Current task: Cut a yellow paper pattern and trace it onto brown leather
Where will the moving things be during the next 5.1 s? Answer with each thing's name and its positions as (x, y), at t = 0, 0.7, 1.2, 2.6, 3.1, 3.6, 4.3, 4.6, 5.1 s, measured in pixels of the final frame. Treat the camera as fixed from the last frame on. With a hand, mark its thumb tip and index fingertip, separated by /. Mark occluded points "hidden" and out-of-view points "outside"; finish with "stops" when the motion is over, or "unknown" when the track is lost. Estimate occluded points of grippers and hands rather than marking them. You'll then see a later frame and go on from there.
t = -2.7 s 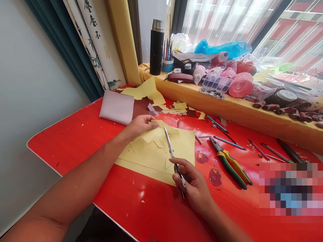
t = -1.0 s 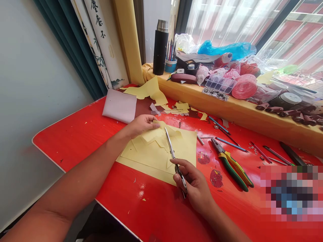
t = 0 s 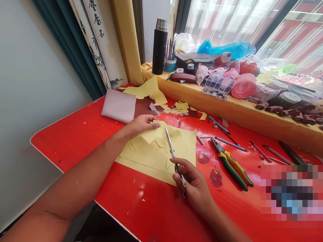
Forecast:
small yellow paper pattern piece: (159, 131) (162, 126) stops
right hand: (172, 172)/(169, 163) (174, 170)/(170, 162) (176, 169)/(171, 161) stops

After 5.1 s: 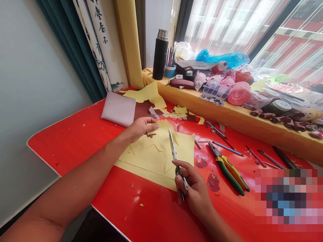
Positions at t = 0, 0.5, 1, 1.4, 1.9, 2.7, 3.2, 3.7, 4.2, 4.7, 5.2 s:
left hand: (162, 127)/(156, 126) (162, 127)/(156, 126) (162, 129)/(157, 127) (162, 129)/(157, 126) (163, 130)/(157, 128) (163, 130)/(157, 128) (164, 132)/(158, 129) (164, 132)/(158, 129) (164, 132)/(158, 129) (165, 134)/(158, 130) (165, 135)/(158, 130)

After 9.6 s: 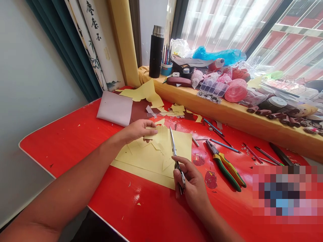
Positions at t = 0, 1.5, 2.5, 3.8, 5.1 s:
metal scissors with black handles: (176, 157) (166, 164) (166, 164) (166, 164) (164, 166)
small yellow paper pattern piece: (160, 134) (153, 125) (155, 127) (155, 128) (155, 129)
left hand: (161, 133)/(156, 130) (154, 118)/(151, 119) (154, 120)/(151, 120) (155, 122)/(152, 123) (156, 123)/(153, 123)
right hand: (175, 166)/(171, 160) (168, 178)/(162, 168) (168, 178)/(162, 168) (168, 179)/(163, 169) (166, 181)/(161, 171)

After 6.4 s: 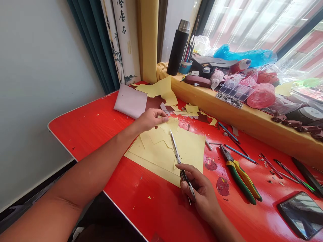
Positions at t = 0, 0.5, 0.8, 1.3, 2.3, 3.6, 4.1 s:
metal scissors with black handles: (180, 164) (180, 163) (181, 163) (181, 163) (181, 163) (181, 163) (196, 156)
small yellow paper pattern piece: (170, 126) (170, 126) (170, 125) (170, 125) (170, 125) (168, 118) (184, 138)
left hand: (173, 121)/(167, 120) (171, 120)/(167, 120) (171, 120)/(167, 120) (170, 120)/(166, 120) (171, 120)/(166, 120) (167, 113)/(163, 113) (185, 132)/(179, 132)
right hand: (181, 178)/(175, 169) (182, 177)/(175, 168) (182, 176)/(175, 168) (183, 175)/(176, 167) (181, 175)/(175, 168) (181, 176)/(175, 170) (194, 161)/(188, 159)

